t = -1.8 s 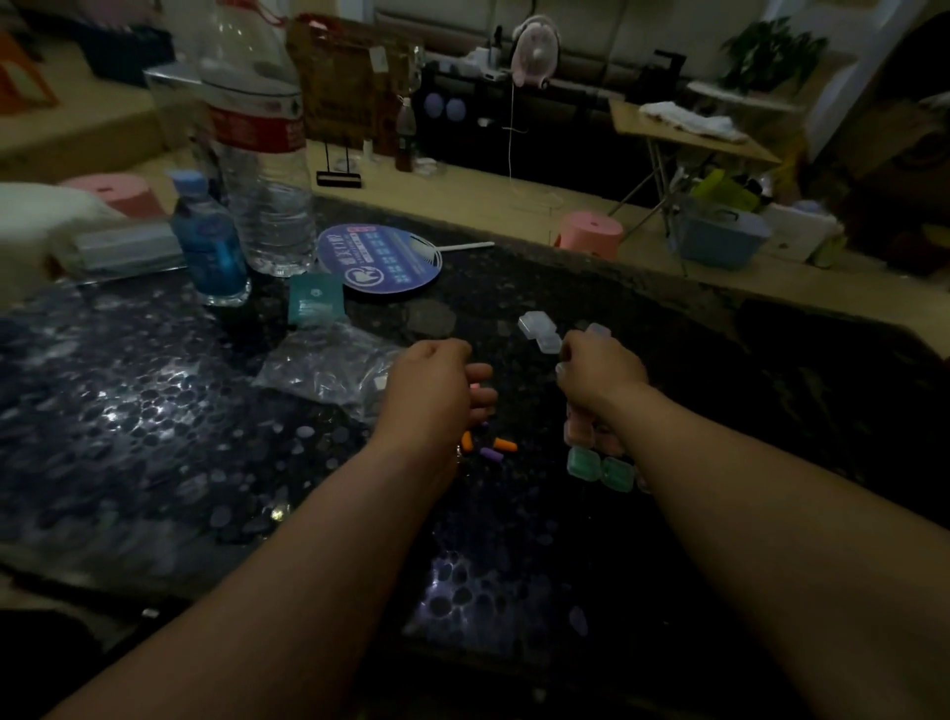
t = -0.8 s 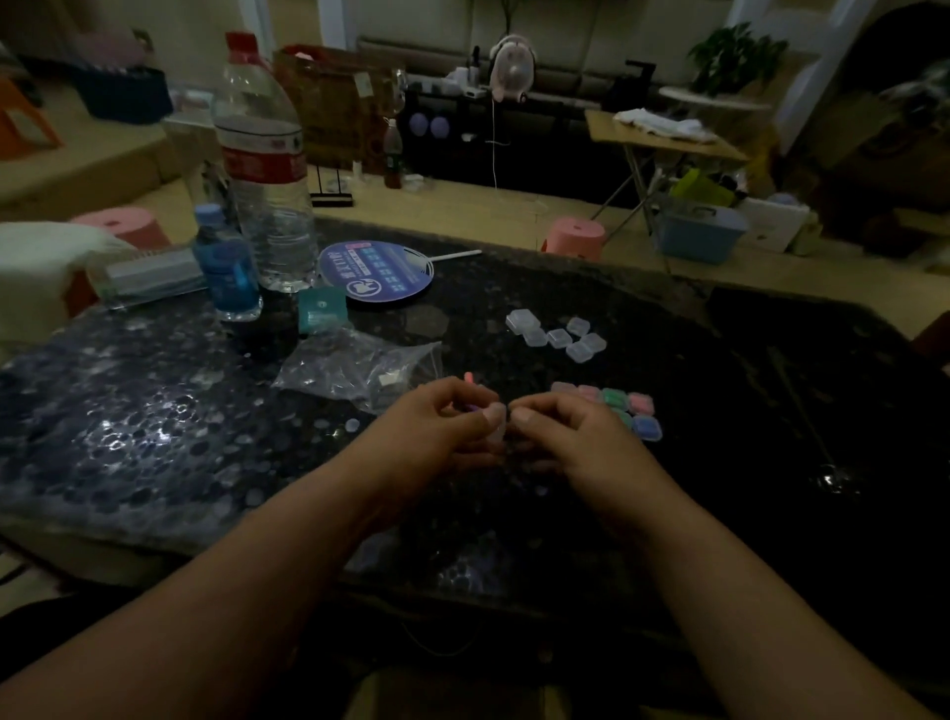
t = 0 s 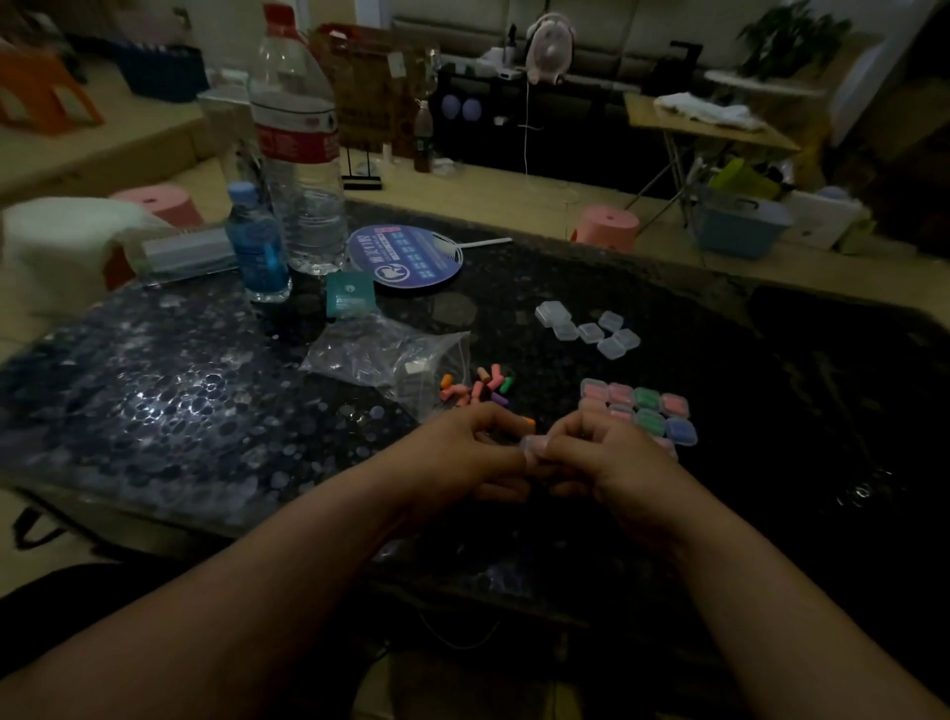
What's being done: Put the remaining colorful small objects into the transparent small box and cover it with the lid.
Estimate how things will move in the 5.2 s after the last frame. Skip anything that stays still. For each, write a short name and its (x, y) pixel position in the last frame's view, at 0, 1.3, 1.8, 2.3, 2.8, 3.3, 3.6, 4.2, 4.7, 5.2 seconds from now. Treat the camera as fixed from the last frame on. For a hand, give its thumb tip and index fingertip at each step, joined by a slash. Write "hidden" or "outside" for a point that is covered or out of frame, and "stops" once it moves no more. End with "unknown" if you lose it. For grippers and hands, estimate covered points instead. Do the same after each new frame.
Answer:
small clear plastic box: (533, 445) (507, 495) (469, 467) (449, 460) (452, 451) (456, 457) (451, 449) (448, 441) (462, 434) (469, 436)
orange earplug: (522, 420) (522, 420) (522, 420) (520, 419) (521, 402) (458, 460) (448, 456) (444, 448) (458, 441) (464, 447)
orange earplug: (487, 416) (487, 416) (487, 416) (487, 416) (487, 416) (487, 416) (487, 416) (487, 412) (479, 425) (470, 455)
left hand: (538, 466)/(534, 440) (515, 449)/(534, 492) (480, 443)/(506, 448) (441, 418)/(467, 438) (445, 417)/(474, 433) (456, 415)/(486, 426) (442, 409)/(478, 430) (430, 401)/(463, 422) (453, 396)/(472, 398) (463, 395)/(488, 403)
right hand: (526, 441)/(541, 446) (510, 442)/(497, 443) (538, 391)/(523, 391) (535, 417)/(530, 416) (530, 406)/(529, 404) (468, 461)/(464, 452) (516, 409)/(512, 406) (492, 414)/(501, 422) (484, 430)/(483, 425) (475, 455)/(468, 447)

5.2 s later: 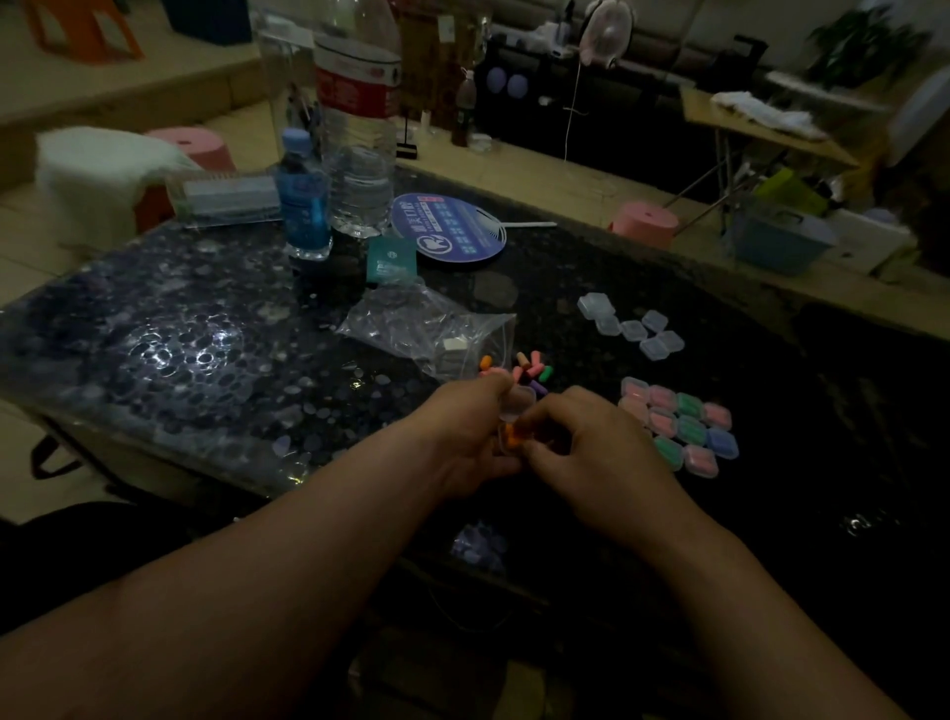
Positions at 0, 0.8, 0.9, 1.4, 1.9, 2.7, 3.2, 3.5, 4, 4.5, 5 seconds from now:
small clear plastic box: (514, 422) (525, 428) (524, 429) (535, 421) (544, 423) (706, 441) (821, 455) (787, 479) (766, 477) hidden hidden
left hand: (512, 379)/(536, 390) (532, 410)/(546, 394) (530, 420)/(551, 399) (536, 417)/(550, 417) (541, 425)/(552, 421) (671, 430)/(674, 436) (676, 403)/(679, 408) (651, 408)/(661, 415) (639, 402)/(650, 409) (636, 363)/(640, 351) (572, 322)/(584, 317)
right hand: (521, 442)/(514, 432) (519, 444)/(525, 412) (517, 444)/(536, 426) (519, 443)/(538, 385) (523, 442)/(527, 410) (662, 447)/(673, 441) (773, 441)/(791, 458) (750, 471)/(772, 482) (735, 468)/(755, 484) (712, 416)/(717, 413) (644, 357)/(652, 329)

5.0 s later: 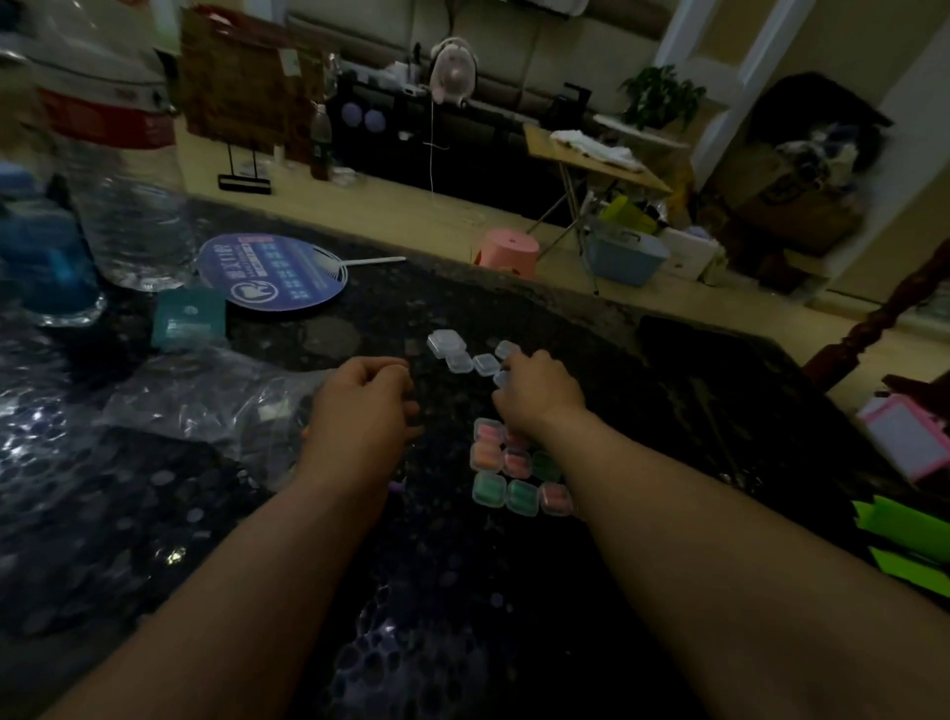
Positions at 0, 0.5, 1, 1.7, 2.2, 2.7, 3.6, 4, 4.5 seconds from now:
small clear plastic box: (502, 379) (506, 394) (513, 418) (372, 504) (397, 513) (398, 508) (393, 556) (393, 564) (400, 544)
left hand: (399, 374)/(413, 366) (416, 380)/(429, 375) (458, 419)/(472, 426) (379, 516)/(380, 515) (401, 547)/(410, 501) (395, 527)/(392, 485) (394, 584)/(415, 532) (394, 597)/(410, 552) (372, 564)/(398, 521)
right hand: (502, 391)/(509, 360) (499, 390)/(506, 374) (508, 406)/(522, 388) (416, 511)/(407, 477) (413, 494)/(383, 501) (391, 509)/(397, 478) (390, 551)/(402, 540) (386, 565)/(413, 556) (435, 529)/(418, 525)

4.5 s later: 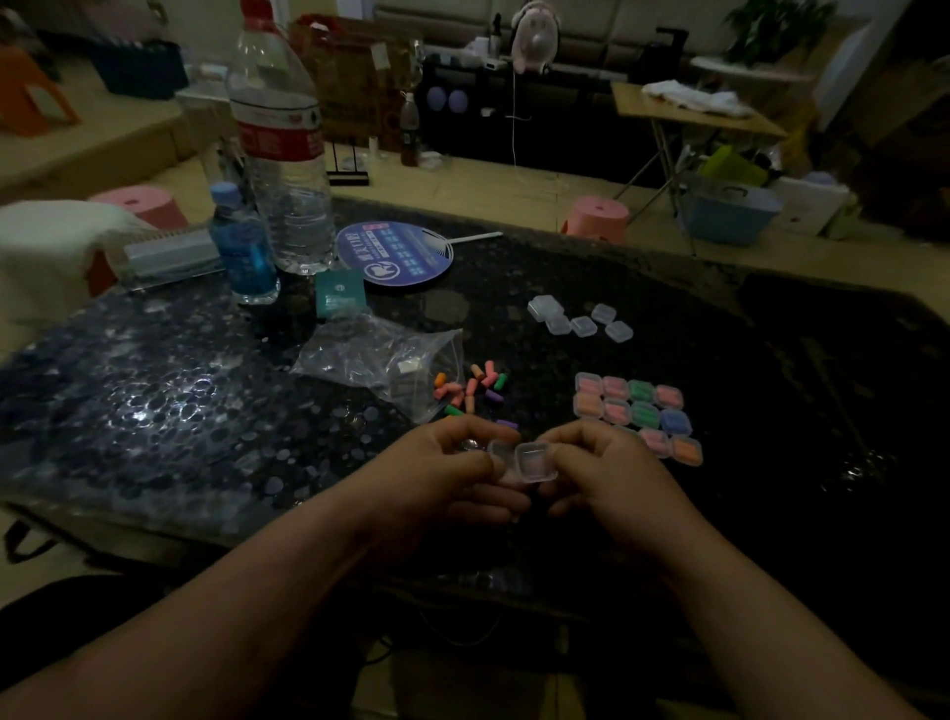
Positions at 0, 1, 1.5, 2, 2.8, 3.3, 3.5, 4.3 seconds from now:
small clear plastic box: (521, 462) (471, 476) (441, 451) (435, 453) (463, 441) (452, 420) (459, 415) (499, 417)
purple earplug: (494, 396) (494, 396) (494, 396) (497, 394) (457, 443) (450, 427) (457, 423) (493, 429)
left hand: (502, 472)/(519, 444) (471, 451)/(496, 455) (443, 426)/(466, 433) (425, 422)/(460, 432) (450, 395)/(493, 423) (433, 388)/(472, 404) (437, 388)/(476, 400) (477, 380)/(519, 393)
right hand: (546, 454)/(533, 451) (473, 439)/(474, 440) (518, 394)/(517, 387) (505, 388)/(508, 394) (464, 443)/(468, 441) (538, 417)/(530, 408) (509, 427)/(513, 417) (503, 431)/(501, 430)

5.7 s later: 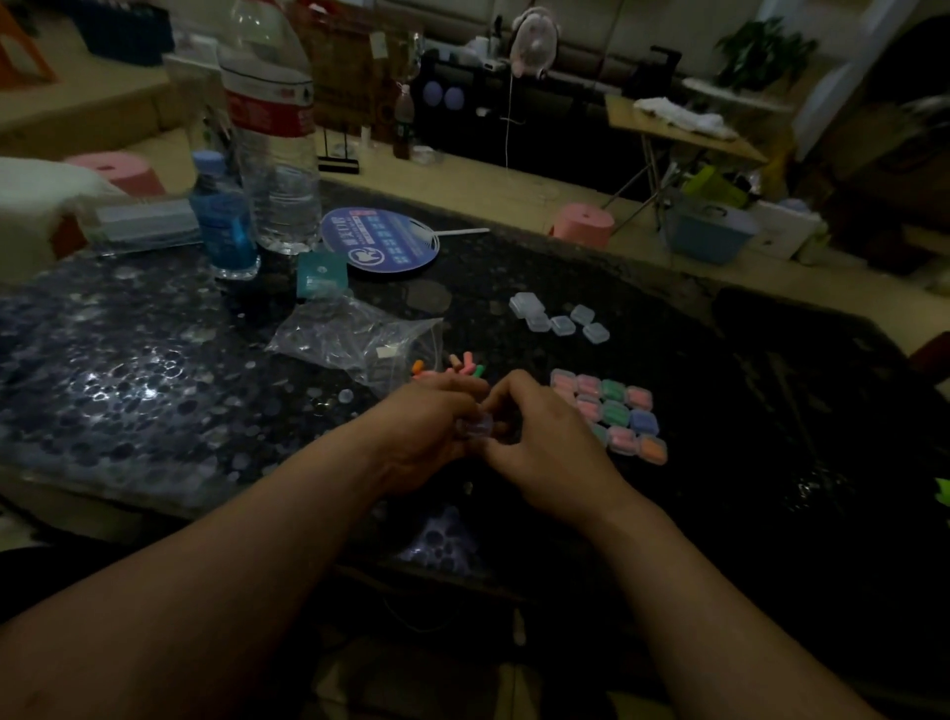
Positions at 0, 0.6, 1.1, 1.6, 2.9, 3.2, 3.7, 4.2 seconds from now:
small clear plastic box: (475, 425) (534, 448) (579, 463) (567, 461) (563, 453) hidden hidden hidden
small clear plastic box: (525, 304) (525, 304) (525, 304) (525, 304) (523, 315) (518, 348) (506, 428) (510, 435)
left hand: (478, 417)/(494, 395) (534, 442)/(543, 436) (512, 414)/(528, 414) (517, 397)/(529, 399) (495, 343)/(499, 335) (522, 368)/(545, 351) (516, 447)/(525, 419) (516, 441)/(513, 427)
right hand: (468, 431)/(489, 412) (525, 463)/(528, 421) (569, 463)/(581, 454) (565, 450)/(584, 448) (506, 329)/(518, 308) (523, 362)/(519, 367) (511, 413)/(495, 418) (510, 430)/(501, 426)

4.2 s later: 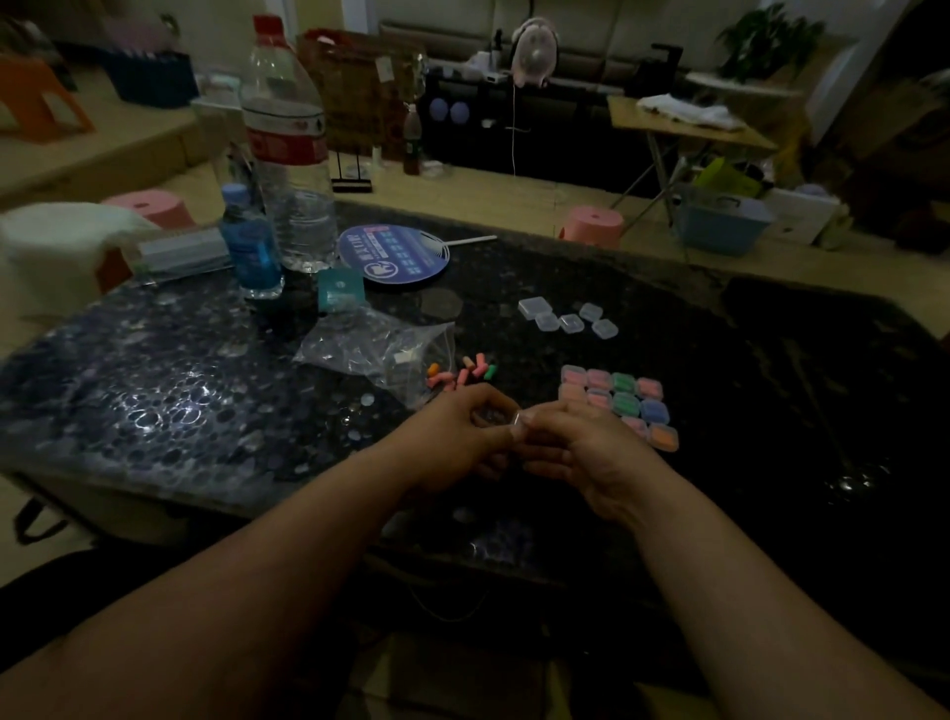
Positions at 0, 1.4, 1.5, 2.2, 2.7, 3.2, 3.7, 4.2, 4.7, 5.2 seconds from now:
small clear plastic box: (518, 426) (517, 435) (521, 434) (504, 446) (462, 434) (430, 432) (429, 427) (439, 424) (445, 428) (448, 419)
peach earplug: (459, 392) (459, 392) (459, 392) (459, 392) (459, 392) (455, 390) (479, 399) (464, 419) (459, 434) (464, 434)
left hand: (524, 431)/(522, 419) (505, 433)/(527, 423) (504, 429)/(525, 417) (526, 428)/(541, 448) (481, 405)/(503, 433) (446, 400)/(466, 419) (446, 400)/(457, 418) (443, 386)/(476, 411) (448, 385)/(493, 414) (450, 375)/(483, 415)
right hand: (519, 422)/(511, 418) (525, 423)/(523, 421) (534, 419)/(521, 422) (521, 407)/(514, 410) (495, 399)/(484, 402) (459, 384)/(473, 411) (483, 400)/(491, 419) (470, 421)/(473, 418) (465, 429)/(469, 423) (471, 351)/(475, 360)

